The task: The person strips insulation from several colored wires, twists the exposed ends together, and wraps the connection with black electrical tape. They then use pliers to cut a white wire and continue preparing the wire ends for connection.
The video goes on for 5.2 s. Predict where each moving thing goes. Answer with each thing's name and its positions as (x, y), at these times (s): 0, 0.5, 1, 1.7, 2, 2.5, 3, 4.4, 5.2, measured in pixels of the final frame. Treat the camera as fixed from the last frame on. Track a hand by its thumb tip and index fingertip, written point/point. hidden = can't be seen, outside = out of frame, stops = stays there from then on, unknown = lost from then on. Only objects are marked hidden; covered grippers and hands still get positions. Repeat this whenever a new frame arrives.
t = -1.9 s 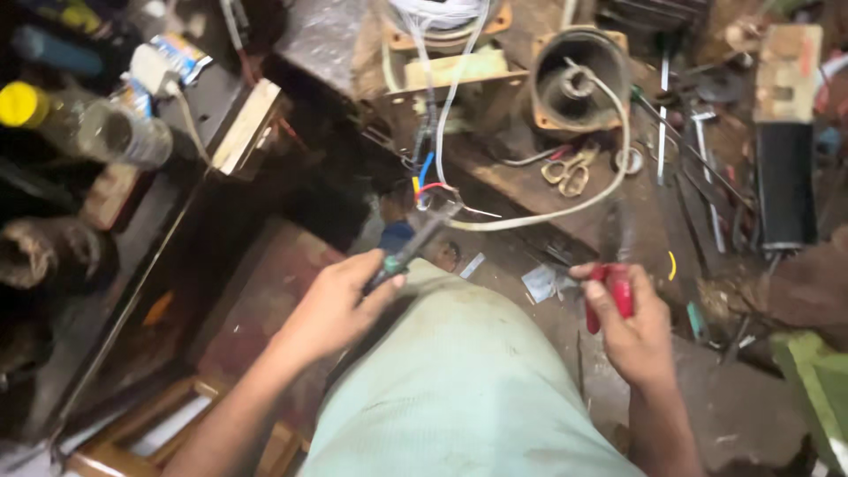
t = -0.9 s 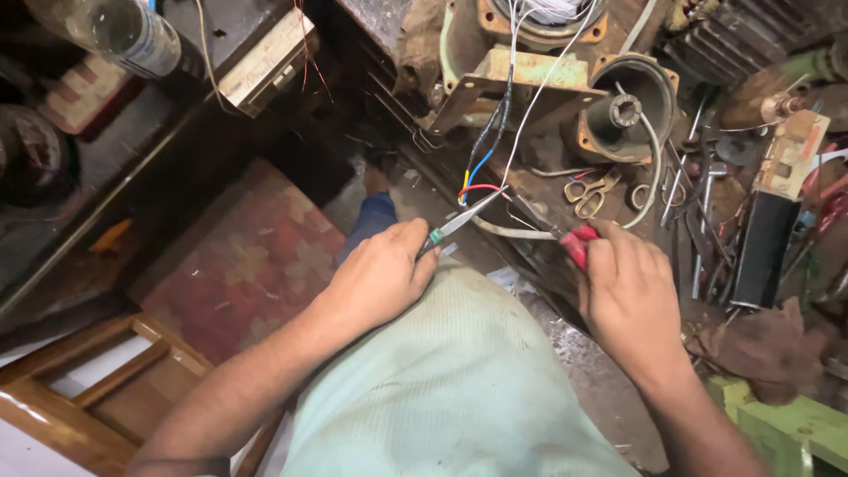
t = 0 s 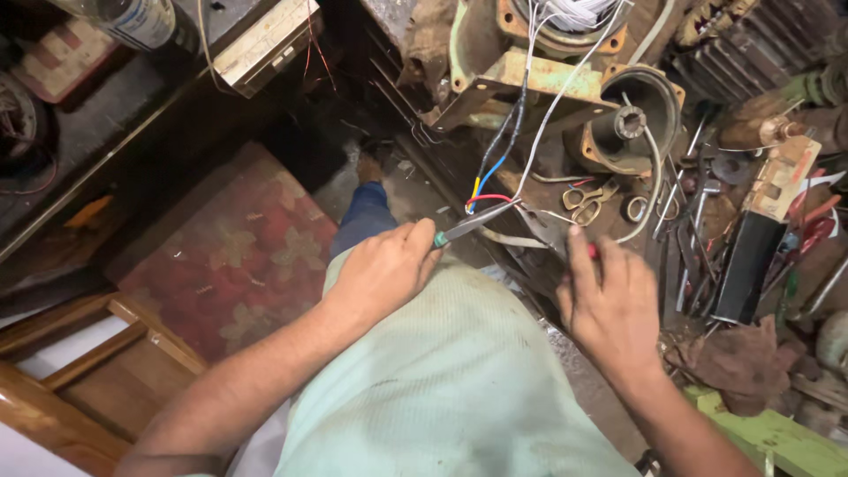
red-handled pliers: (567, 246) (568, 255) (564, 266) (571, 284) (555, 266) (564, 297) (644, 290) (657, 280) (657, 280)
teal-handled snips: (448, 236) (456, 239) (458, 239) (450, 238) (455, 240) (458, 231) (457, 260) (583, 283) (559, 233)
grey cable with colored wire ends: (623, 238) (629, 239) (618, 240) (608, 245) (604, 247) (597, 246) (553, 243) (592, 272) (585, 281)
white motor lead wire: (543, 125) (549, 124) (551, 123) (547, 125) (548, 124) (540, 119) (497, 117) (533, 90) (533, 109)
left hand: (439, 254)/(422, 243) (445, 252)/(427, 244) (443, 255)/(427, 245) (439, 252)/(423, 244) (441, 254)/(425, 243) (440, 249)/(424, 240) (421, 271)/(392, 262) (563, 205)/(562, 188) (545, 223)/(549, 201)
right hand: (564, 279)/(577, 230) (567, 279)/(584, 240) (557, 286)/(575, 241) (562, 312)/(569, 283) (543, 281)/(562, 255) (565, 300)/(549, 299) (638, 278)/(664, 287) (538, 294)/(560, 265) (520, 247)/(515, 239)

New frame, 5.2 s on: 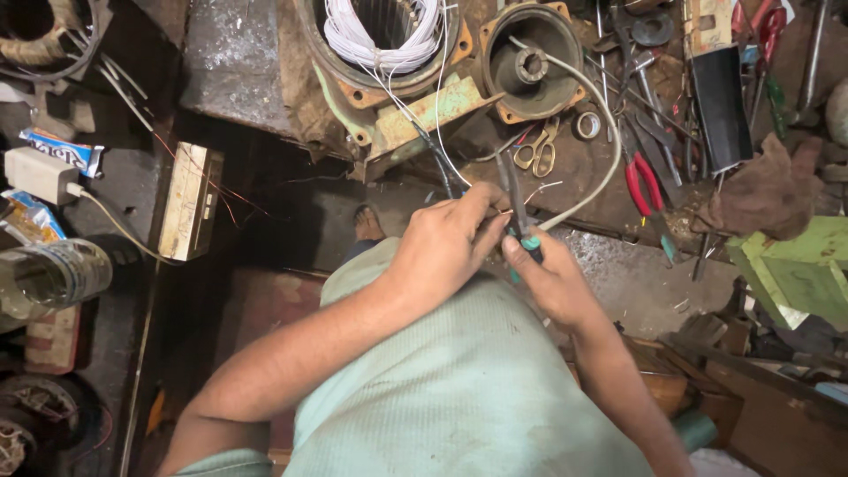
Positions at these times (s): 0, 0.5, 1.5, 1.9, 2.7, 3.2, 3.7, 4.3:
teal-handled snips: (525, 231) (523, 235) (530, 196) (655, 141) (668, 140) (681, 140) stops
black electrical tape roll: (587, 126) (587, 126) (587, 126) (587, 126) (587, 126) (587, 126) (587, 126) (559, 169)
grey cable with colored wire ends: (583, 204) (585, 200) (583, 179) (559, 177) (539, 181) (536, 199) (549, 202) (543, 201)
white motor lead wire: (439, 126) (440, 116) (424, 129) (422, 135) (475, 49) (486, 75) (477, 131) (482, 125)
left hand: (509, 222)/(501, 203) (498, 225)/(480, 194) (487, 212)/(470, 195) (458, 229)/(441, 215) (484, 196)/(475, 188) (457, 229)/(444, 219) (457, 250)/(456, 236) (469, 255)/(475, 234)
right hand: (503, 239)/(496, 228) (496, 229)/(506, 222) (532, 207)/(524, 202) (638, 138)/(664, 121) (514, 174)/(483, 168) (506, 174)/(495, 169) (613, 104)/(612, 90) (577, 188)/(572, 172)

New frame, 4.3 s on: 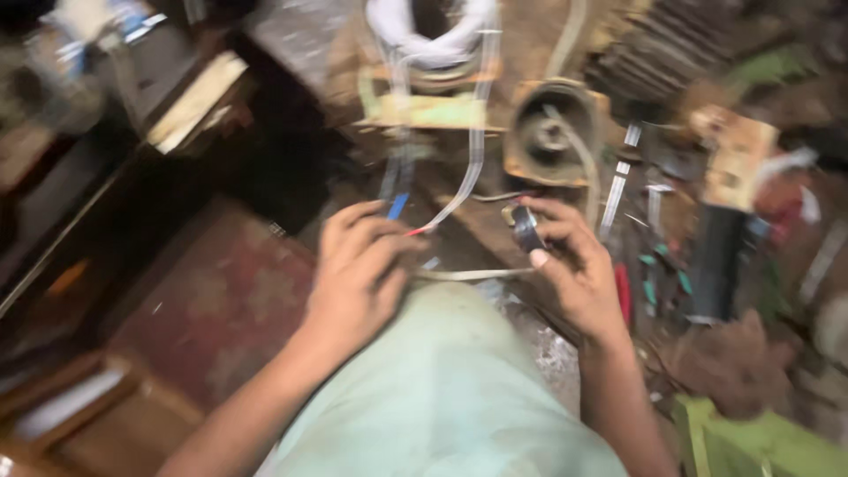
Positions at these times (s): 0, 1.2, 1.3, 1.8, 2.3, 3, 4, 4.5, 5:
black electrical tape roll: (526, 229) (448, 226) (446, 230) (435, 187) (429, 196) (415, 179) (437, 207) (415, 180) (414, 232)
grey cable with colored wire ends: (517, 272) (558, 255) (557, 256) (557, 260) (487, 272) (480, 266) (463, 258) (540, 260) (525, 259)
white motor lead wire: (474, 156) (493, 130) (494, 130) (499, 119) (494, 113) (485, 104) (487, 110) (489, 123) (435, 142)
left hand: (404, 264)/(417, 244) (415, 237)/(411, 205) (415, 237)/(418, 217) (426, 232)/(414, 228) (419, 233)/(411, 223) (416, 216)/(404, 216) (403, 208)/(396, 199) (417, 208)/(408, 202) (384, 190)/(383, 198)
right hand: (537, 258)/(538, 241) (453, 251)/(451, 235) (453, 257)/(450, 238) (448, 218)/(466, 179) (473, 234)/(482, 175) (467, 220)/(486, 201) (448, 206)/(468, 190) (438, 216)/(439, 188) (404, 239)/(403, 213)

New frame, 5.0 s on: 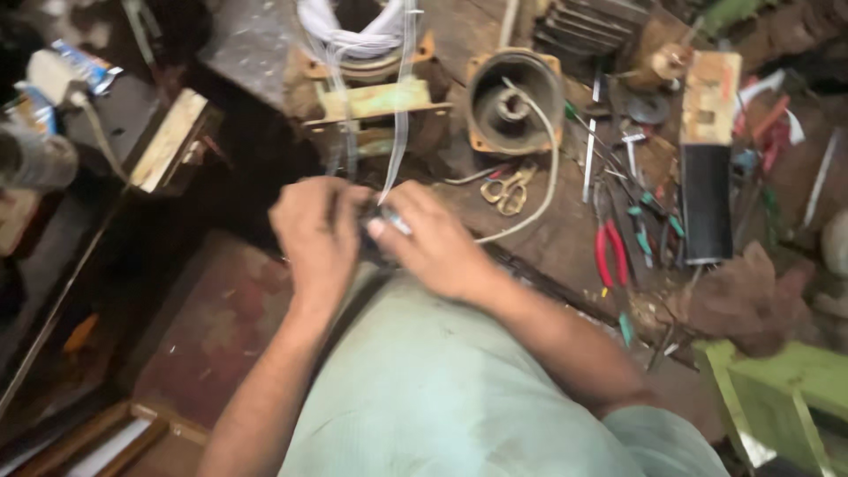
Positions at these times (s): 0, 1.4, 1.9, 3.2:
black electrical tape roll: (390, 220) hidden (541, 220) (541, 220)
grey cable with colored wire ends: (510, 231) (482, 244) (464, 246) (417, 247)
white motor lead wire: (400, 133) (392, 167) (358, 141) (303, 117)
left hand: (352, 185)/(352, 192) (372, 227)/(363, 211) (353, 225)/(352, 215) (776, 250)/(713, 245)
right hand: (379, 228)/(375, 204) (530, 216)/(542, 197) (699, 218)/(784, 228) (506, 287)/(508, 270)

